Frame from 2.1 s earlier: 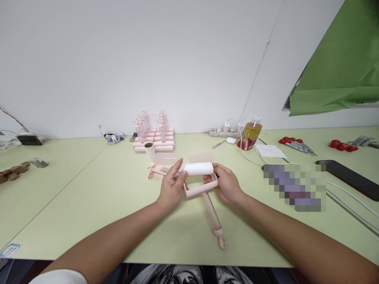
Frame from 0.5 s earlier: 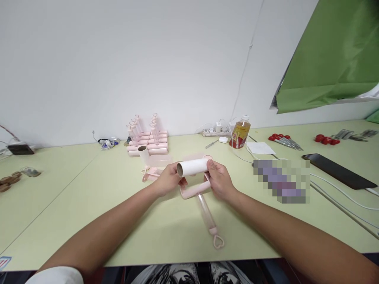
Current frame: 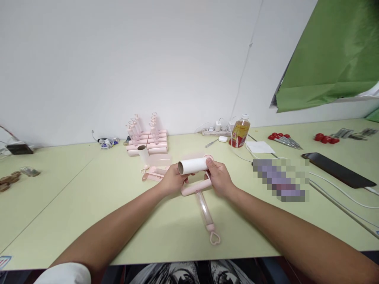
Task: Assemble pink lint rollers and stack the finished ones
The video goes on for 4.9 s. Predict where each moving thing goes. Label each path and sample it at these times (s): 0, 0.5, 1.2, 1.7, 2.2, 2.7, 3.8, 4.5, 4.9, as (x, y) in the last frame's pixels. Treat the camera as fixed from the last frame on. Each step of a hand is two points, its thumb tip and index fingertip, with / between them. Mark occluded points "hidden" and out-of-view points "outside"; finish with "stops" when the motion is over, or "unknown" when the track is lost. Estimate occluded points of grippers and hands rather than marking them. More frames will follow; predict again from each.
white adhesive paper roll: (192, 166) (191, 162) (186, 162) (185, 162) stops
pink U-shaped roller frame: (197, 187) (195, 183) (197, 186) (197, 185) (197, 185) (201, 196) (176, 179) (171, 183) (168, 181)
clear handle tube: (204, 208) (200, 203) (201, 205) (202, 203) (202, 203) (213, 218) (191, 173) (186, 182) (186, 181)
pink heart-loop handle cap: (213, 234) (205, 226) (206, 228) (208, 226) (208, 226) (229, 244) (205, 170) hidden hidden
round pink end cap: (208, 159) hidden hidden (199, 170) stops
left hand: (191, 174)/(193, 174) (190, 167)/(186, 155) (189, 162)/(187, 154) (187, 162)/(185, 154) (187, 167)/(191, 158) (196, 201)/(190, 202) (177, 176)/(184, 169) (173, 181)/(181, 179) (169, 180)/(176, 176)
right hand: (207, 158)/(204, 172) (206, 156)/(200, 166) (201, 177)/(193, 175) (204, 170)/(199, 166) (204, 171)/(201, 173) (209, 164)/(206, 165) (202, 171)/(197, 166) (197, 185)/(195, 189) (196, 183)/(198, 189)

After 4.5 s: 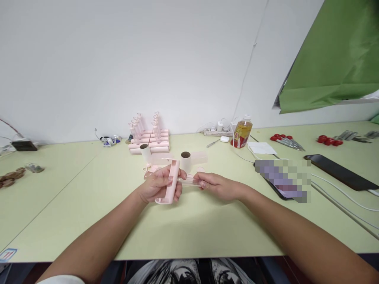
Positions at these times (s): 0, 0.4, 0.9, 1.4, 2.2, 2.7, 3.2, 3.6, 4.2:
pink U-shaped roller frame: (172, 181) (169, 179) (174, 182) (173, 178) (176, 179) (170, 189) (168, 187) (164, 186) (175, 193)
pink heart-loop handle cap: hidden hidden hidden hidden hidden hidden hidden (195, 187) (219, 165)
left hand: (176, 180)/(183, 178) (171, 178)/(178, 175) (176, 180)/(180, 175) (175, 179)/(179, 172) (179, 179)/(182, 173) (169, 192)/(184, 189) (177, 179)/(173, 186) (171, 186)/(167, 189) (190, 195)/(186, 189)
right hand: (198, 184)/(196, 189) (198, 182)/(199, 189) (196, 182)/(190, 179) (196, 184)/(188, 176) (191, 183)/(207, 188) (190, 188)/(203, 193) (193, 188)/(187, 184) (191, 192)/(191, 188) (219, 168)/(216, 168)

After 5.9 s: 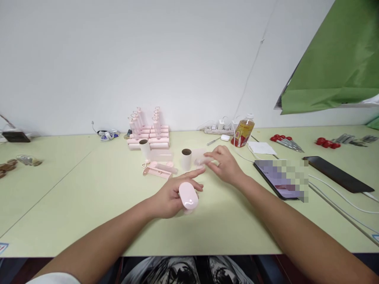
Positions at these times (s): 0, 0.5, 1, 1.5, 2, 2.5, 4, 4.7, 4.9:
pink U-shaped roller frame: (188, 197) (190, 180) (195, 193) (200, 191) (198, 191) (201, 186) (195, 177) stops
clear handle tube: (203, 159) (217, 152) stops
left hand: (197, 200)/(201, 194) (188, 178)/(187, 180) (195, 197)/(196, 197) (196, 191)/(198, 191) (192, 199)/(189, 188) (189, 184)/(189, 179) (199, 207)/(198, 209) stops
right hand: (206, 161)/(203, 157) (212, 159)/(216, 160) (203, 193)/(206, 188) (209, 180)/(209, 184) (220, 162)/(225, 166) (212, 168)/(215, 168) (201, 185)/(214, 185) (200, 174)/(197, 154) (193, 178)/(190, 154)

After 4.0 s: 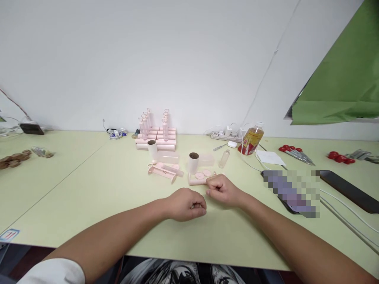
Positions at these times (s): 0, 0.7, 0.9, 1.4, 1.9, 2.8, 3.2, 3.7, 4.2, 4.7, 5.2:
white adhesive paper roll: (193, 163) (193, 163) (193, 163) (196, 164) (210, 163) (193, 173) (192, 172) (190, 170) stops
left hand: (203, 213)/(203, 215) (203, 212)/(203, 212) (203, 212)/(203, 212) (204, 212)/(204, 212) (206, 199)/(205, 193) (193, 181)/(191, 168) (192, 180)/(191, 167) (191, 177)/(189, 166) stops
right hand: (207, 190)/(220, 191) (207, 179)/(205, 159) (199, 182)/(197, 158) (206, 170)/(199, 156) (226, 160)/(231, 155) (193, 186)/(197, 181) (191, 186)/(198, 185) (206, 169)/(203, 171) (204, 176)/(201, 176) (203, 175)/(197, 174) (201, 170)/(200, 171)

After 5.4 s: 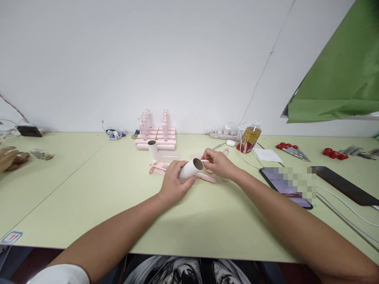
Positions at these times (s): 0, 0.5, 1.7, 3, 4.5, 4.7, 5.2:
white adhesive paper roll: (190, 169) (193, 171) (195, 175) (188, 179) (185, 172) (185, 172) (187, 166)
round pink end cap: hidden hidden hidden hidden hidden (194, 165) (205, 165)
round pink end cap: (205, 161) (211, 164) (205, 170) hidden hidden hidden (173, 162)
left hand: (193, 177)/(190, 165) (195, 181)/(193, 168) (198, 183)/(197, 171) (191, 172)/(183, 165) (187, 163)/(178, 162) (187, 163)/(178, 161) (186, 161)/(174, 163)
right hand: (202, 162)/(206, 162) (206, 170)/(218, 170) (204, 176)/(209, 171) (201, 169)/(204, 177) (192, 168)/(194, 168) (193, 167)/(193, 166) (203, 159)/(212, 165)

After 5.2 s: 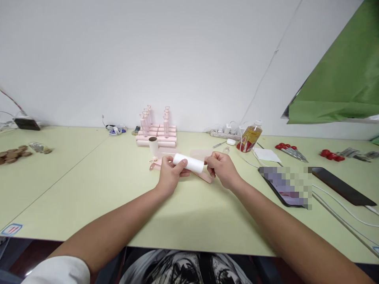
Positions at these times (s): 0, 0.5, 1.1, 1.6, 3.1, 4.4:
white adhesive paper roll: (188, 163) (192, 164) (200, 183) (203, 178) (203, 178) (213, 187)
pink U-shaped roller frame: (201, 174) (201, 174) (201, 174) (201, 174) (210, 171) (214, 175)
round pink end cap: (206, 163) (206, 164) (215, 185) (216, 180) (216, 180) hidden
round pink end cap: (174, 159) (178, 163) (186, 181) (190, 176) hidden hidden
left hand: (188, 159)/(175, 160) (191, 163)/(179, 163) (196, 181)/(184, 182) (193, 189)/(183, 182) (190, 180)/(190, 168) (207, 192)/(217, 177)
right hand: (204, 157)/(213, 163) (203, 162)/(208, 169) (210, 187)/(219, 192) (221, 175)/(228, 181) (207, 164)/(214, 174) (211, 170)/(214, 175)

